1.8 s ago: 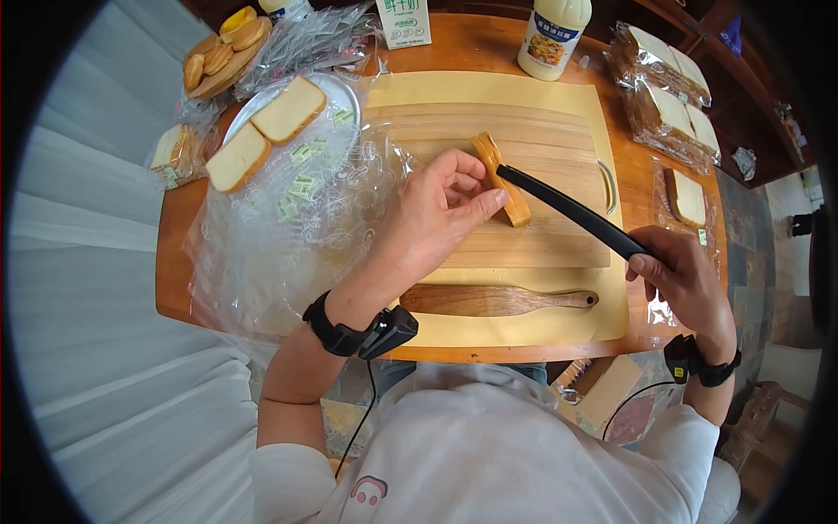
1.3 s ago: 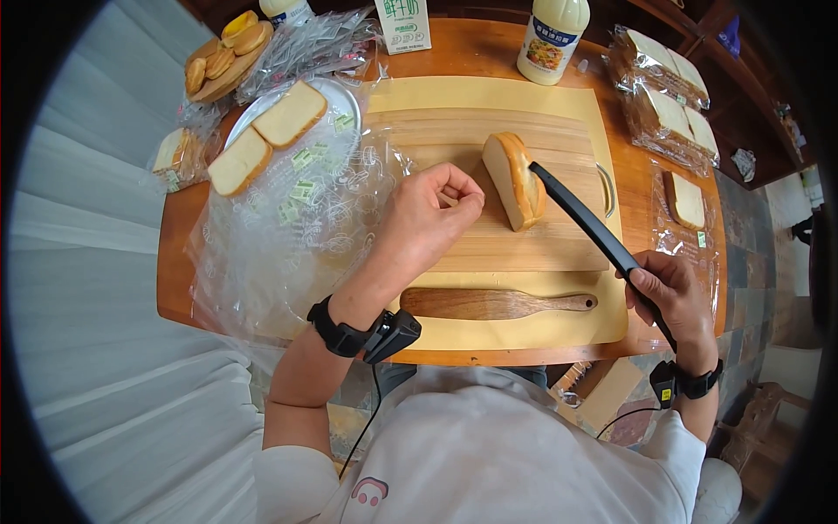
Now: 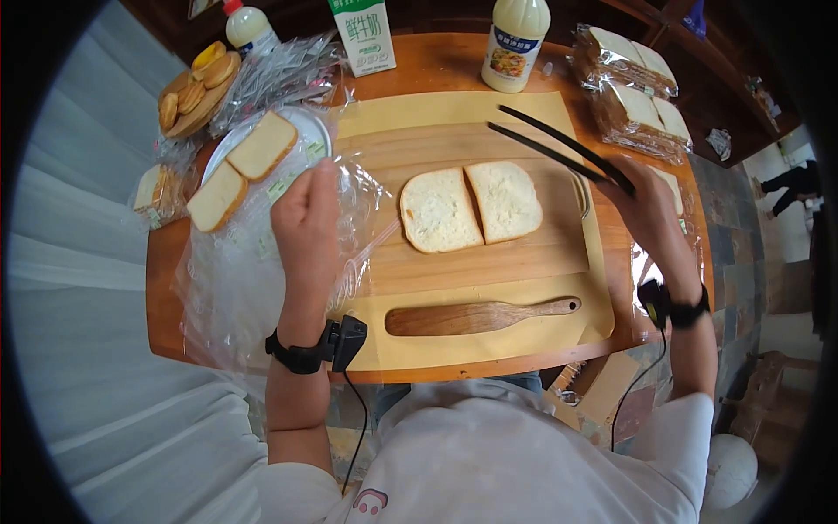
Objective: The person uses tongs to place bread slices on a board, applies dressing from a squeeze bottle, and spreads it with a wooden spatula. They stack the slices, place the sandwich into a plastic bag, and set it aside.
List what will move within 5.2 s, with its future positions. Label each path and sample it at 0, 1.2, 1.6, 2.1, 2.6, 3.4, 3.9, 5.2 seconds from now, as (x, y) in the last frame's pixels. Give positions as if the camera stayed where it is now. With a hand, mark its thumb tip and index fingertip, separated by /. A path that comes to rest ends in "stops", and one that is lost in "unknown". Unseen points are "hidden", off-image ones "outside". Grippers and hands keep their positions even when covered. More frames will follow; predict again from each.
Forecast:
black tongs: (576, 155) (513, 108) stops
dressing squeeze bottle with red nozzle: (515, 42) (504, 83) (523, 106) (666, 150) (649, 158) (638, 163) (641, 154) (644, 151)
left hand: (333, 168)/(332, 207) (353, 164)/(370, 172) (549, 131)/(536, 129) (511, 231)/(484, 106) (488, 235)/(492, 145) (346, 174)/(341, 217) stops
right hand: (603, 187)/(609, 164) (508, 95)/(504, 40) (537, 111)/(516, 66) (622, 179)/(627, 128) (619, 193)/(630, 133) (594, 188)/(620, 122) (588, 176)/(621, 138) (595, 170)/(624, 131)

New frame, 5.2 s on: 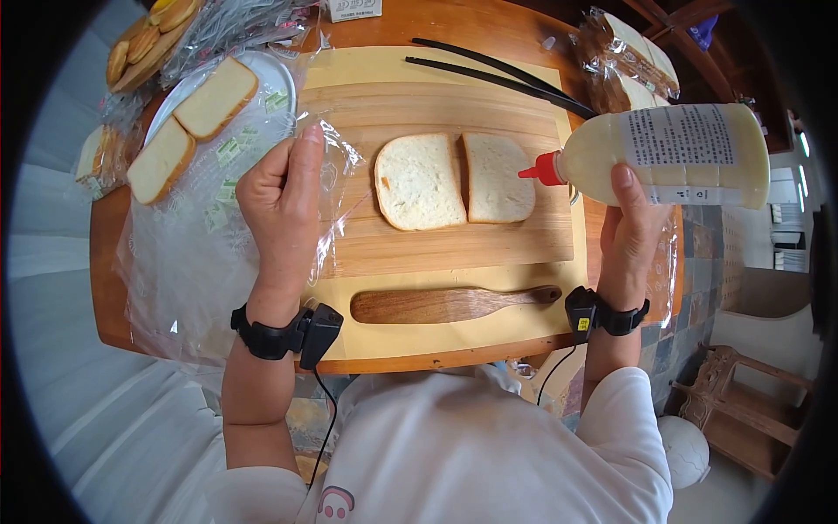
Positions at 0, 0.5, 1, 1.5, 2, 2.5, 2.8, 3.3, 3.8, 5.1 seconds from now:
dressing squeeze bottle with red nozzle: (661, 156) (657, 151) (651, 135) (647, 124) (624, 96) (642, 63) outside outside (519, 22) (519, 22)
wooden spatula: (456, 304) (456, 304) (456, 304) (456, 304) (456, 304) (456, 304) (456, 304) (456, 304) (451, 304) (593, 203)
left hand: (314, 134)/(303, 186) (315, 134)/(304, 186) (316, 133)/(302, 188) (315, 134)/(306, 186) (316, 136)/(310, 185) (321, 136)/(308, 188) (324, 136)/(308, 189) (327, 136)/(316, 186) (337, 131)/(338, 177) (259, 133)/(274, 126)
right hand: (617, 168)/(643, 130) (609, 162)/(634, 131) (602, 147)/(623, 118) (590, 141)/(610, 116) (558, 118)/(576, 93) (670, 49)/(624, 27) outside outside (483, 328)/(504, 305) (619, 223)/(613, 205)

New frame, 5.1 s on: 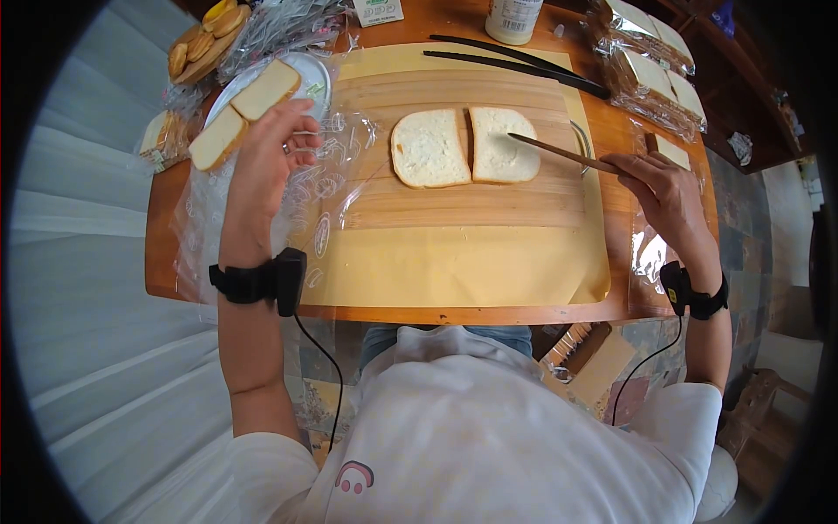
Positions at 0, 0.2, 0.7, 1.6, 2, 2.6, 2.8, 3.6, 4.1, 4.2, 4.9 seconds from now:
wooden spatula: (596, 164) (589, 184) (591, 169) (555, 140) (532, 153) (501, 209) (504, 238) (529, 234) (546, 205) (537, 205) (491, 265)
left hand: (293, 107)/(307, 105) (322, 123)/(326, 117) (353, 154)/(348, 127) (416, 191)/(408, 108) (413, 188)/(403, 101) (412, 183)/(394, 98) (413, 185)/(394, 99) (406, 184)/(399, 102) (404, 185)/(397, 104) (405, 184)/(397, 103) (389, 142)/(388, 98)
right hand: (622, 180)/(613, 161) (619, 193)/(610, 175) (618, 178)/(609, 158) (591, 153)/(577, 134) (567, 169)/(554, 150) (545, 253)/(517, 199) (553, 286)/(525, 230) (574, 272)/(547, 228) (590, 246)/(557, 194) (582, 243)/(550, 191) (515, 268)/(521, 256)

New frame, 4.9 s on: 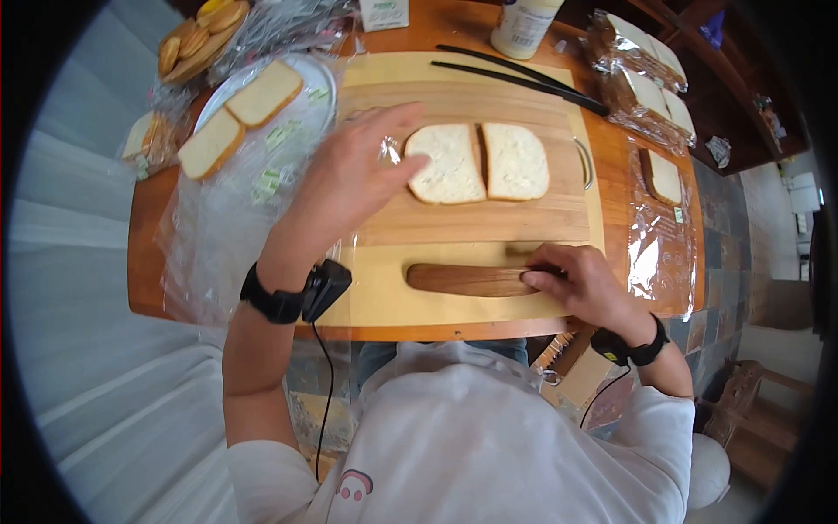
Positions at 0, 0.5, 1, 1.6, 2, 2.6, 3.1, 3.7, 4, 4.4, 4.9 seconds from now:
black tongs: (530, 77) (530, 77) (511, 52) (531, 233) (561, 200) (615, 228) (604, 256) (598, 261) (597, 265) (593, 267) (591, 270)
white bread slice: (446, 164) (446, 164) (446, 164) (446, 164) (456, 143) (513, 139) (520, 152) (520, 151) (522, 153) (517, 153) (514, 155)
left hand: (415, 157)/(414, 110) (313, 92)/(314, 138) (327, 98)/(329, 141) (329, 98)/(337, 140) (332, 99)/(338, 140) (367, 103)/(363, 142) (418, 160)/(408, 163) (421, 137)/(417, 137) (220, 48)/(226, 69) (154, 64)/(184, 64) (443, 158)/(434, 155)
right hand: (531, 284)/(535, 272) (563, 107)/(564, 87) (547, 80)/(546, 50) (561, 260)/(556, 214) (587, 237)/(591, 220) (630, 245)/(618, 257) (618, 280)/(603, 288) (612, 286)/(595, 293) (609, 291)/(592, 297) (604, 292)/(587, 297) (602, 296)/(588, 298)

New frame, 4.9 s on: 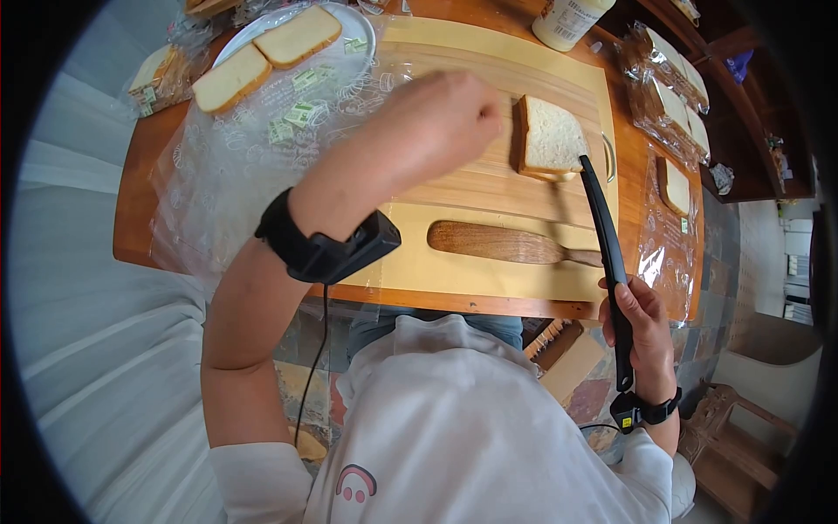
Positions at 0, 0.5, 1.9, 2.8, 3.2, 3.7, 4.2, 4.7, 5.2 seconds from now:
black tongs: (611, 258) (612, 266) (633, 261) (625, 247) (625, 204) (628, 198) (641, 126) (691, 201) (659, 279)
white bread slice: (551, 135) (552, 140) (551, 143) (551, 143) (551, 143) (551, 143) (551, 143) (597, 192) (576, 188)
left hand: (492, 120)/(479, 117) (502, 160)/(494, 156) (506, 153)/(500, 145) (516, 160)/(514, 137) (522, 144)/(512, 114) (515, 141)/(508, 116) (481, 154)/(475, 161) (483, 160)/(475, 168) (484, 163)/(476, 171)
right hand: (621, 284)/(604, 286) (619, 286)/(604, 289) (639, 293)/(641, 287) (635, 278)/(633, 272) (633, 228)/(631, 229) (636, 218)/(634, 222) (652, 137)/(657, 141) (695, 213)/(703, 201) (671, 297)/(662, 308)

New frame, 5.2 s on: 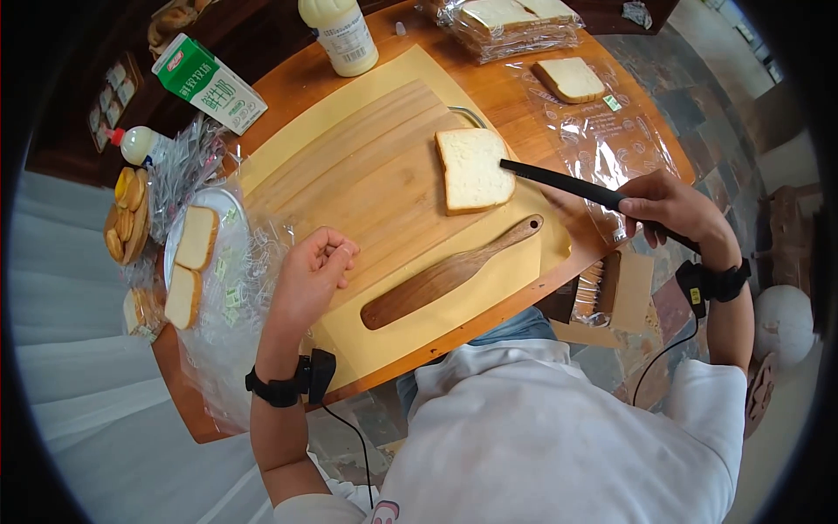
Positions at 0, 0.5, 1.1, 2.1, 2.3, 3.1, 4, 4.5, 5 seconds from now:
black tongs: (600, 195) (553, 130) (478, 114) (719, 218) (709, 291) (689, 257) (659, 253) (660, 255) (709, 273)
white bread slice: (475, 169) (417, 176) (413, 180) (657, 113) (682, 208) (646, 175) (626, 155) stops
white bread slice: hidden (432, 164) (402, 166) (641, 146) (653, 217) (628, 201) hidden hidden hidden
clear printed plastic bag: (615, 157) (615, 157) (615, 157) (615, 157) (651, 193) (672, 184) (646, 188) stops
left hand: (350, 245)/(354, 252) (348, 249)/(351, 256) (344, 256)/(344, 254) (565, 232)/(564, 213) (625, 217)/(629, 195) (636, 203)/(639, 199) (593, 205)/(625, 168) (593, 204)/(628, 175) (590, 204)/(632, 184)
right hand: (623, 205)/(627, 219) (583, 145)/(579, 117) (507, 115)/(485, 76) (727, 239)/(711, 251) (715, 305)/(701, 314) (694, 262)/(682, 275) (666, 261)/(651, 274) (667, 264)/(652, 275) (717, 302)/(703, 298)

